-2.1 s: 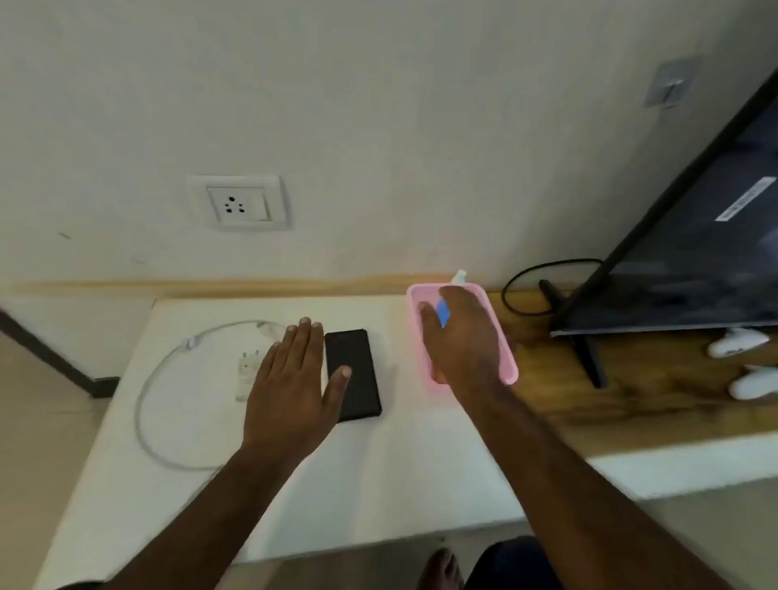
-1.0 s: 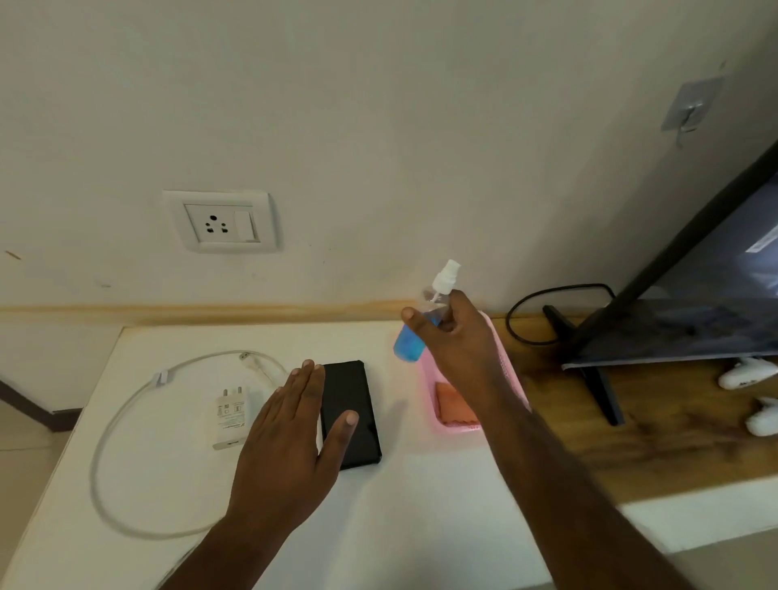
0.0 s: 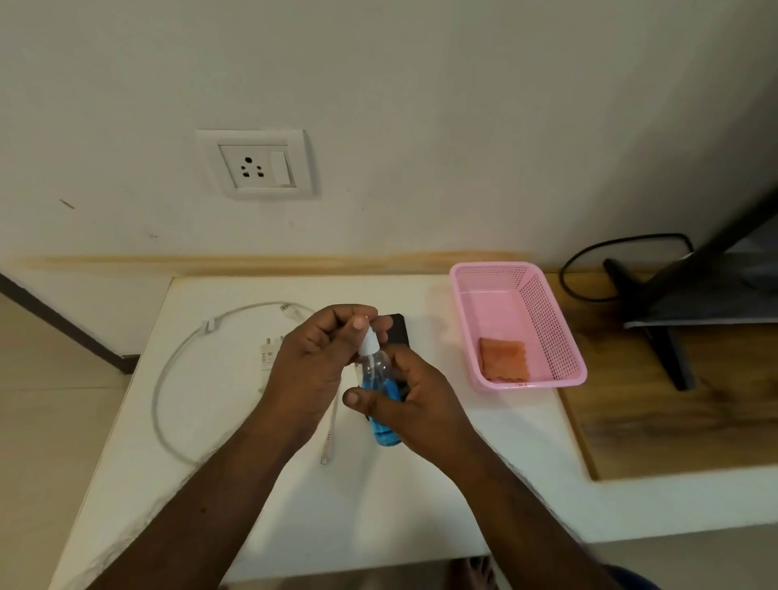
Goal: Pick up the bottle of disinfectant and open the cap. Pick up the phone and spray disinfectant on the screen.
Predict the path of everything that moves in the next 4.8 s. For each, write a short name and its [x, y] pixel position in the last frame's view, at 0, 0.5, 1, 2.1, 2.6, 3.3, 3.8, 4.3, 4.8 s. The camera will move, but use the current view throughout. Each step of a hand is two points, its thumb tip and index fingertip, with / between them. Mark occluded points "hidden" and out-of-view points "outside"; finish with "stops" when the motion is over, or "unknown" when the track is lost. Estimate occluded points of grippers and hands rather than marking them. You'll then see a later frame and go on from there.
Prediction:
clear spray bottle with blue liquid: [381, 387] [452, 342] [463, 337] [414, 364] [426, 358] [416, 326] [418, 352] [400, 325] [382, 314]
black smartphone: [396, 338] [396, 338] [416, 354] [380, 338] [355, 319] [301, 300] [312, 301] [313, 308] [305, 308]
left hand: [357, 321]/[372, 317] [365, 348]/[356, 349] [425, 365]/[362, 335] [384, 336]/[346, 333] [308, 306]/[373, 320] [298, 289]/[368, 298] [302, 293]/[364, 301] [314, 296]/[370, 306] [313, 296]/[368, 306]
right hand: [347, 385]/[364, 361] [420, 331]/[438, 318] [431, 323]/[454, 309] [370, 372]/[394, 354] [385, 357]/[400, 348] [400, 297]/[407, 295] [424, 300]/[403, 263] [358, 315]/[380, 238] [354, 310]/[361, 241]

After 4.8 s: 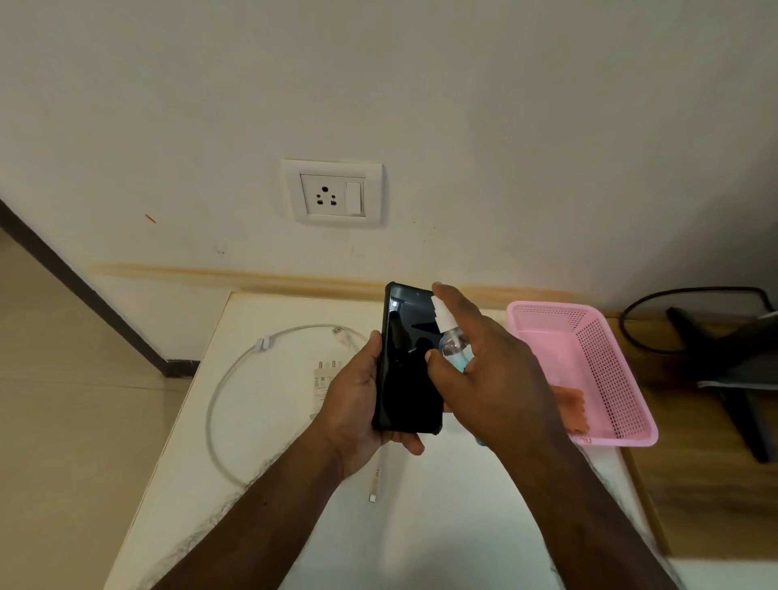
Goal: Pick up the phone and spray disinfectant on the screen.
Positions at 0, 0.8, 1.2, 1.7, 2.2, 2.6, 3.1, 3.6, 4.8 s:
clear spray bottle with blue liquid: [459, 358] [478, 353] [483, 363] [458, 395] [473, 385] [494, 371] [498, 367] [494, 369] [488, 374]
black smartphone: [411, 358] [416, 361] [404, 351] [396, 344] [385, 339] [402, 350] [414, 361] [388, 342] [379, 336]
left hand: [383, 331]/[437, 345] [388, 334]/[442, 345] [374, 328]/[434, 340] [367, 325]/[421, 343] [357, 318]/[421, 325] [376, 327]/[434, 333] [387, 335]/[445, 349] [362, 321]/[421, 330] [353, 314]/[413, 322]
right hand: [427, 350]/[445, 282] [443, 345]/[467, 276] [446, 360]/[460, 290] [421, 396]/[429, 328] [438, 383]/[454, 313] [455, 366]/[483, 303] [462, 361]/[489, 302] [454, 363]/[477, 295] [452, 367]/[483, 309]

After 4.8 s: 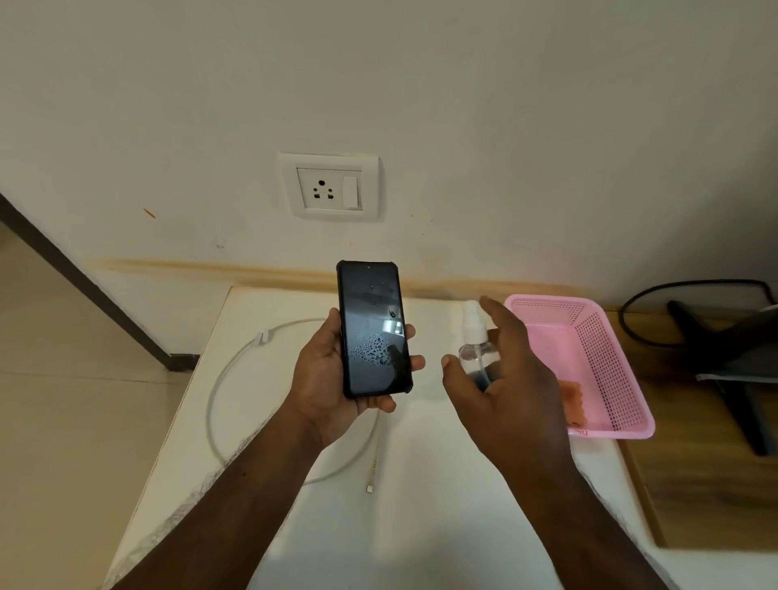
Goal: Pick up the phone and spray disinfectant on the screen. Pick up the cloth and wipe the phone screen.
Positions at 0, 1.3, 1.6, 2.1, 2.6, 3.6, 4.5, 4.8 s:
black smartphone: [374, 328] [399, 346] [400, 345] [401, 346] [402, 349] [399, 346] [398, 349] [383, 354]
small orange cloth: [571, 403] [571, 403] [571, 403] [571, 403] [564, 404] [483, 311] [379, 307] [359, 314]
left hand: [349, 307]/[408, 315] [374, 322]/[431, 329] [375, 323]/[432, 331] [376, 326]/[430, 331] [377, 327]/[431, 332] [370, 322]/[429, 328] [372, 325]/[428, 338] [364, 318]/[415, 327]
right hand: [446, 359]/[477, 302] [467, 349]/[497, 330] [463, 356]/[496, 334] [574, 355]/[584, 337] [557, 392]/[558, 373] [485, 299]/[485, 287] [409, 339]/[397, 297] [372, 359]/[380, 303]

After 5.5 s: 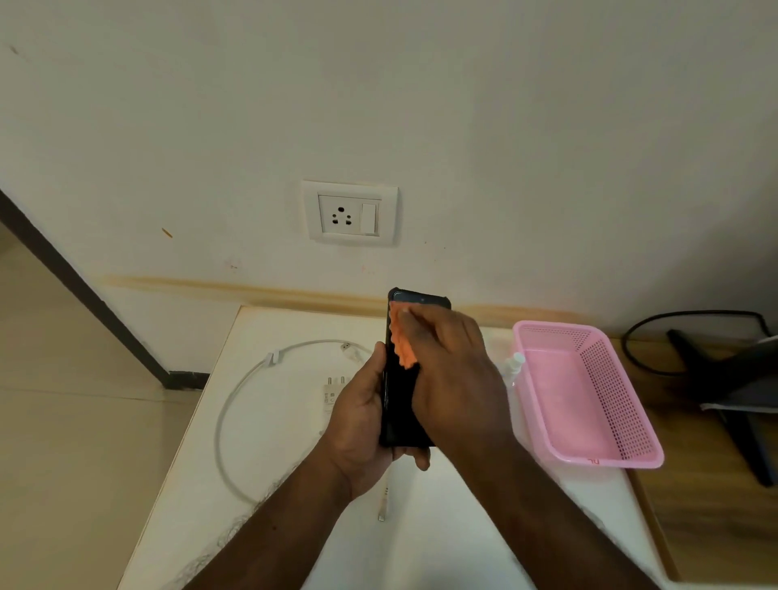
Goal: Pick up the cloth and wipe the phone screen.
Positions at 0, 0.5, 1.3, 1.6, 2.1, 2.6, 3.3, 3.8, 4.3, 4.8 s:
black smartphone: [410, 372] [399, 360] [403, 357] [405, 360] [388, 366] [387, 369] [390, 327] [381, 362] [383, 353] [389, 348]
small orange cloth: [402, 333] [401, 366] [409, 314] [408, 294] [368, 332] [368, 334] [370, 358] [369, 338] [372, 319] [391, 311]
left hand: [385, 343]/[437, 356] [370, 341]/[424, 348] [371, 337]/[428, 346] [372, 338]/[432, 346] [373, 339]/[427, 356] [373, 339]/[426, 356] [358, 335]/[408, 340] [358, 335]/[406, 344] [358, 335]/[410, 343] [357, 331]/[411, 338]
right hand: [404, 368]/[407, 316] [405, 405]/[402, 348] [423, 340]/[419, 308] [427, 315]/[416, 288] [378, 343]/[365, 322] [385, 353]/[369, 322] [381, 396]/[373, 349] [385, 364]/[367, 329] [388, 340]/[375, 310] [408, 330]/[389, 295]

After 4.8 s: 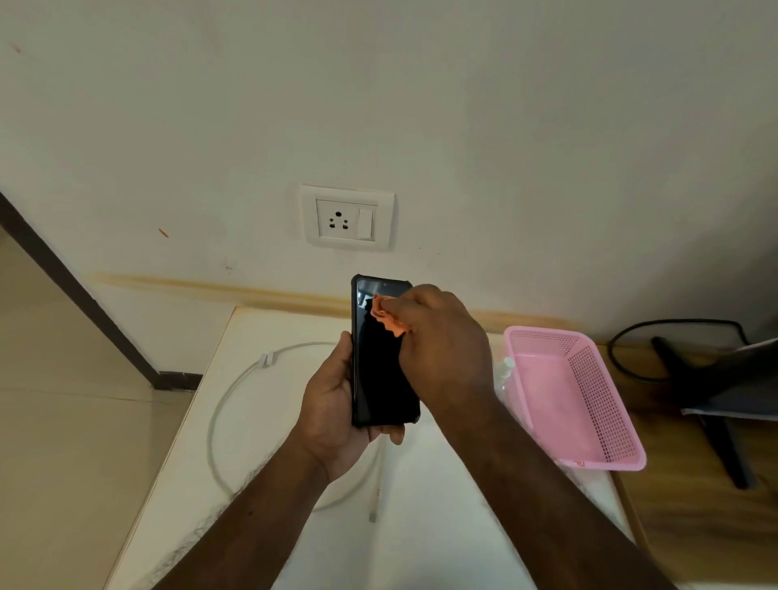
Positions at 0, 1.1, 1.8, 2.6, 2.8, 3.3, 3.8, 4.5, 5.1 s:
black smartphone: [384, 352] [372, 346] [362, 344] stops
small orange cloth: [388, 315] [386, 358] [388, 411] [380, 397] [377, 404] [352, 389] [384, 382] [379, 390] [381, 359]
left hand: [353, 334]/[406, 341] [343, 331]/[395, 343] [320, 334]/[379, 330] [317, 337]/[372, 332] [317, 334]/[371, 327] [326, 337]/[372, 332] [323, 334]/[376, 323] [318, 334]/[376, 327] [326, 331]/[387, 333]
right hand: [403, 334]/[385, 299] [407, 389]/[386, 354] [402, 433]/[386, 395] [393, 426]/[381, 385] [391, 432]/[378, 393] [344, 401]/[353, 364] [380, 390]/[383, 370] [382, 389]/[380, 378] [397, 381]/[380, 350]

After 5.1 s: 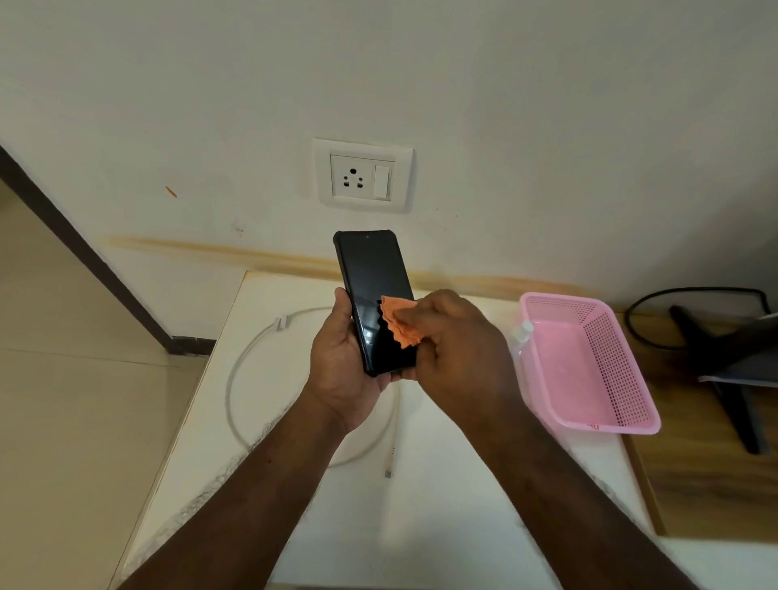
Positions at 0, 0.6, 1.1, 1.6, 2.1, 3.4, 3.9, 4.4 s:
black smartphone: [377, 300] [384, 303] [415, 320] [395, 321] [384, 302] [379, 305] [364, 297] [380, 305]
small orange cloth: [400, 320] [393, 348] [433, 240] [378, 290] [379, 385] [406, 346] [435, 402] [476, 415]
left hand: [343, 291]/[405, 294] [350, 292]/[403, 294] [384, 305]/[436, 316] [370, 293]/[426, 312] [347, 290]/[402, 296] [341, 290]/[398, 287] [330, 283]/[388, 287] [398, 301]/[399, 314]
right hand: [416, 342]/[398, 311] [388, 333]/[379, 336] [437, 241]/[426, 246] [392, 302]/[366, 279] [396, 399]/[363, 374] [424, 371]/[403, 343] [442, 392]/[432, 387] [478, 420]/[475, 402]

